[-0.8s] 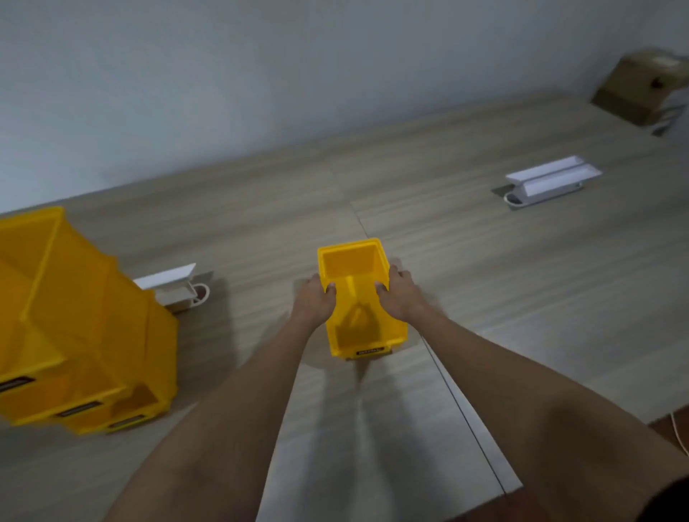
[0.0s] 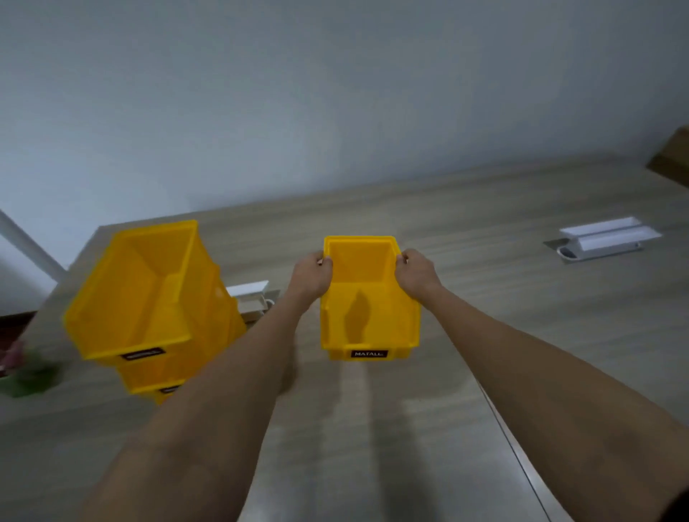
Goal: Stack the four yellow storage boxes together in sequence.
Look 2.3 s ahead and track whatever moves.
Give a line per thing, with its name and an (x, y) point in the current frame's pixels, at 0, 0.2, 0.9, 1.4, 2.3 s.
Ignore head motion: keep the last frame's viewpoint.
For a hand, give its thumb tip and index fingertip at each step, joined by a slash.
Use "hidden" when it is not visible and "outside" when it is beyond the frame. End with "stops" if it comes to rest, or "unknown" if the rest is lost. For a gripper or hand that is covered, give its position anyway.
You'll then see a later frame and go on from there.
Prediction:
yellow plastic storage box: (367, 297) (313, 254) (117, 232) (113, 243) (114, 242)
left hand: (328, 257)/(334, 265) (266, 207)/(277, 222) (35, 172)/(58, 184) (40, 193)/(65, 203) outside/(67, 229)
right hand: (400, 255)/(400, 265) (351, 206)/(350, 221) (159, 167)/(160, 190) (152, 183)/(151, 203) (162, 177)/(174, 207)

